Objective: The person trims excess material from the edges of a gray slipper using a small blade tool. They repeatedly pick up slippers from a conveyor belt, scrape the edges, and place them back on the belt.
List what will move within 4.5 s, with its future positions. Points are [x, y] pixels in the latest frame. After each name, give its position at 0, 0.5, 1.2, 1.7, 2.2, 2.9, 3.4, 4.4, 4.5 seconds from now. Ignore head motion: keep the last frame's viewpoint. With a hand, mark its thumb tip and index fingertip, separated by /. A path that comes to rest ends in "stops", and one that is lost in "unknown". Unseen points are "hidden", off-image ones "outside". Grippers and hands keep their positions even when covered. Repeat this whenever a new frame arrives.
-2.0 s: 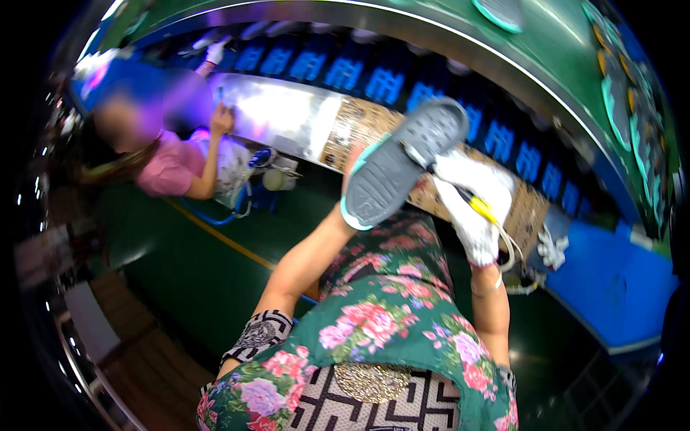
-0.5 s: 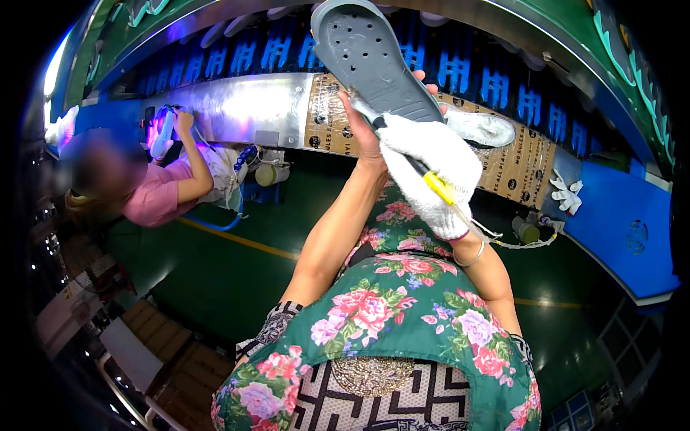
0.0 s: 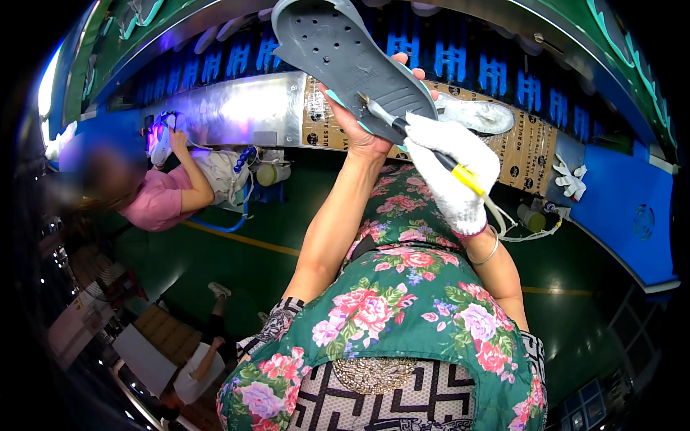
glue brush with yellow handle: [429, 149] [427, 151] [421, 175] [419, 182] [414, 190] [522, 160] [503, 173] [408, 124] [394, 123]
gray slipper sole with teal trim: [354, 67] [355, 63] [363, 73] [404, 85] [408, 88] [455, 111] [577, 6] hidden hidden
gray slipper sole with teal trim: outside outside outside outside outside outside outside [372, 153] [373, 153]
left hand: [308, 91]/[390, 53] [306, 86]/[385, 43] [301, 73]/[392, 56] [350, 59]/[421, 81] [365, 62]/[425, 85] [389, 105]/[465, 107] outside/[554, 14] [323, 114]/[360, 107] [318, 131]/[383, 129]
right hand: [406, 155]/[405, 138] [409, 160]/[409, 144] [406, 179]/[403, 161] [406, 186]/[392, 174] [410, 189]/[403, 176] [519, 169]/[520, 151] [503, 170]/[504, 160] [401, 132]/[399, 110] [389, 132]/[385, 109]

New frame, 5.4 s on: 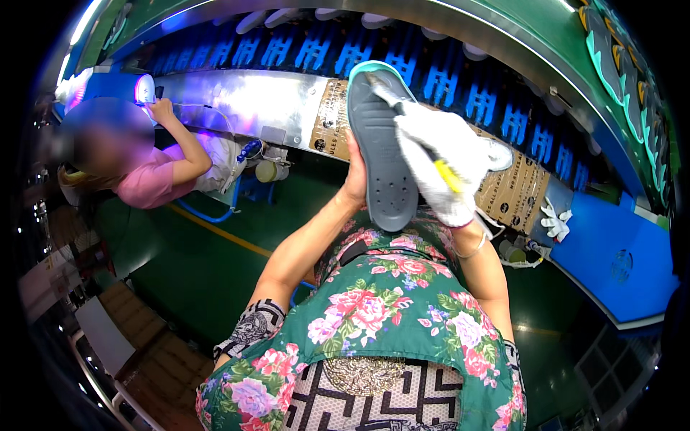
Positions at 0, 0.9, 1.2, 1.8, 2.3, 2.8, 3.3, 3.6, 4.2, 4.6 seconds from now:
glue brush with yellow handle: [418, 135] [388, 184] [388, 196] [399, 187] [389, 197] [379, 207] [393, 192] [428, 161] stops
gray slipper sole with teal trim: [383, 145] [351, 113] [336, 103] [341, 95] [373, 101] [400, 125] [401, 133] [381, 112] [383, 139] [383, 127]
left hand: [341, 128]/[398, 117] [302, 110]/[383, 115] [287, 110]/[368, 102] [288, 94]/[371, 96] [314, 79]/[394, 89] [379, 99]/[409, 120] [409, 108]/[408, 126] [364, 86]/[406, 100] [348, 127]/[385, 116] [334, 128]/[397, 106]
right hand: [406, 143]/[402, 127] [379, 194]/[370, 178] [378, 201]/[366, 187] [386, 196]/[380, 182] [381, 202]/[370, 189] [379, 210]/[367, 201] [391, 201]/[381, 191] [419, 168]/[418, 153] [418, 161]/[414, 152] [416, 164]/[416, 146]

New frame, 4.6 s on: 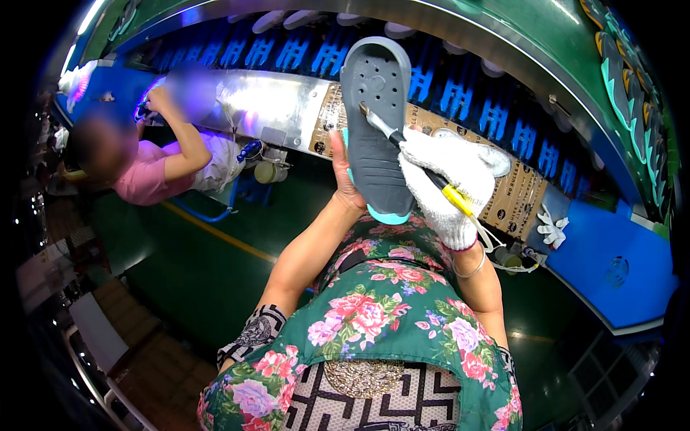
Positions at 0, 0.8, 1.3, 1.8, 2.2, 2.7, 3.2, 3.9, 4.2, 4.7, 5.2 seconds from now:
glue brush with yellow handle: [418, 162] [401, 155] [416, 150] [395, 177] [418, 179] [419, 189] [409, 204] [401, 217] [410, 205] [476, 186] [499, 213]
gray slipper sole with teal trim: [376, 129] [382, 102] [374, 92] [380, 91] [379, 92] [377, 92] [389, 101] [436, 135] [433, 126] [455, 145] [620, 68]
left hand: [329, 130]/[392, 110] [338, 126]/[406, 107] [326, 111]/[396, 85] [325, 110]/[405, 89] [318, 109]/[395, 79] [316, 105]/[391, 74] [315, 97]/[399, 85] [395, 98]/[436, 122] [394, 95]/[436, 119] [398, 110]/[443, 128] [530, 23]/[571, 65]
right hand: [408, 167]/[408, 148] [396, 152]/[397, 136] [399, 161]/[403, 141] [391, 176]/[390, 160] [403, 186]/[404, 167] [411, 190]/[410, 174] [402, 206]/[401, 190] [395, 223]/[386, 211] [406, 209]/[401, 192] [474, 184]/[477, 173] [498, 214]/[500, 203]

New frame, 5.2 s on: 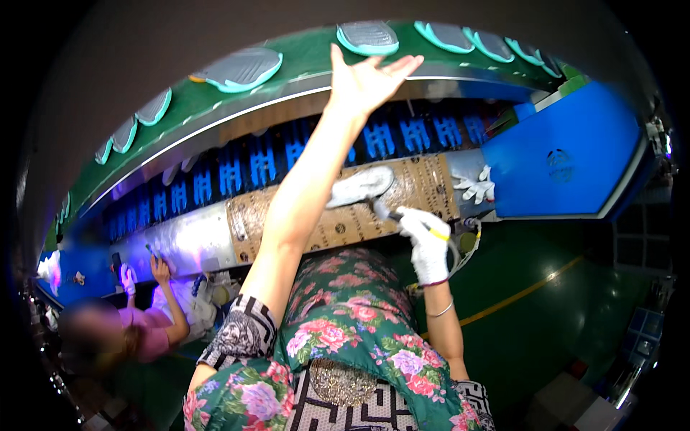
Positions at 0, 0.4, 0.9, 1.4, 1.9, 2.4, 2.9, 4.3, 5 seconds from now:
glue brush with yellow handle: [410, 221] [376, 225] [371, 197] [312, 234] [298, 216] [291, 222] [284, 255] [286, 269] [292, 274]
gray slipper sole with teal trim: [237, 70] [259, 63] [185, 218] [293, 255] [282, 231] [282, 237] [261, 231] [214, 225] [234, 215]
left hand: [335, 49]/[393, 52] [280, 79]/[262, 59] [132, 278]/[125, 240] [248, 249]/[285, 227] [250, 232]/[290, 199] [249, 237]/[288, 206] [230, 242]/[267, 208] [189, 247]/[236, 210] [191, 229]/[252, 193]
right hand: [408, 222]/[405, 212] [371, 226]/[368, 217] [367, 198]/[365, 189] [307, 245]/[300, 231] [292, 224]/[281, 214] [287, 230]/[275, 221] [283, 259]/[271, 255] [285, 274]/[273, 272] [292, 281]/[279, 278]

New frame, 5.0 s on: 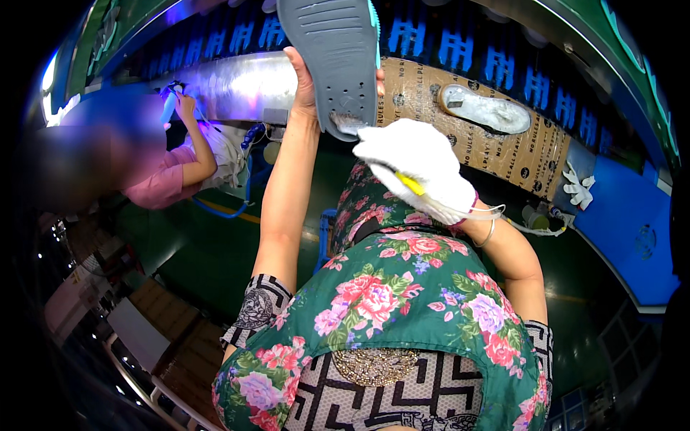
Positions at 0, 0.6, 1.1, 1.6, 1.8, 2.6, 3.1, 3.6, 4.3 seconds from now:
glue brush with yellow handle: [383, 157] [374, 170] [384, 172] [428, 97] [422, 103] [414, 105] [410, 107] [383, 125] [387, 142]
gray slipper sole with teal trim: [336, 59] [387, 84] [391, 92] [390, 90] [388, 91] [379, 86] [376, 81] [351, 57] [352, 53]
left hand: [269, 59]/[368, 46] [349, 62]/[396, 78] [393, 61]/[400, 86] [379, 87]/[407, 83] [393, 102]/[407, 98] [325, 94]/[393, 69] [339, 97]/[393, 71] [322, 86]/[405, 66] [315, 85]/[393, 54]
right hand: [377, 165]/[364, 155] [374, 184]/[357, 171] [383, 181]/[371, 173] [423, 97]/[418, 86] [418, 106]/[411, 94] [404, 112]/[399, 93] [393, 117]/[391, 94] [383, 127]/[372, 104] [383, 145]/[375, 125]

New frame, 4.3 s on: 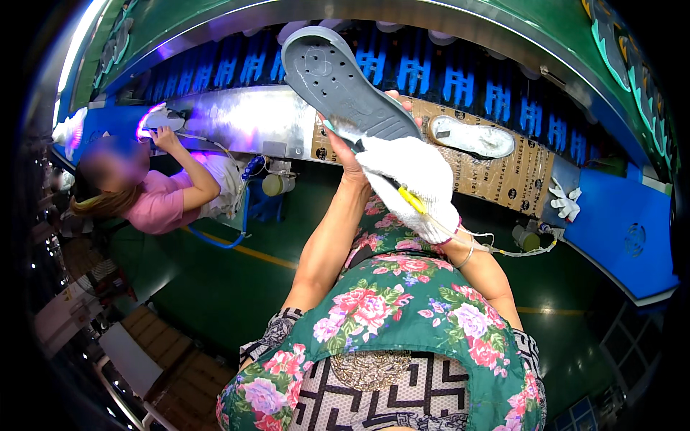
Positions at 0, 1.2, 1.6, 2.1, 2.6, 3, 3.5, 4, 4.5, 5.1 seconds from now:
glue brush with yellow handle: [379, 170] [419, 170] [405, 187] [398, 200] [399, 205] [397, 189] [467, 110] [500, 178] [487, 193] [454, 164]
gray slipper sole with teal trim: [347, 92] [339, 97] [348, 93] [371, 101] [408, 112] [392, 98] [399, 129] [403, 113] [503, 45] [562, 15]
left hand: [315, 121]/[383, 91] [298, 117]/[370, 82] [298, 101]/[374, 77] [311, 92]/[393, 85] [362, 85]/[416, 107] [337, 75]/[407, 92] [361, 107]/[423, 119] [328, 133]/[429, 116] [571, 40]/[586, 78] [280, 12]/outside
right hand: [376, 174]/[369, 156] [408, 176]/[406, 160] [396, 192]/[389, 180] [393, 208]/[388, 198] [394, 216]/[383, 209] [390, 197]/[383, 186] [457, 107]/[454, 90] [499, 184]/[500, 165] [482, 189]/[484, 180] [448, 165]/[447, 156]

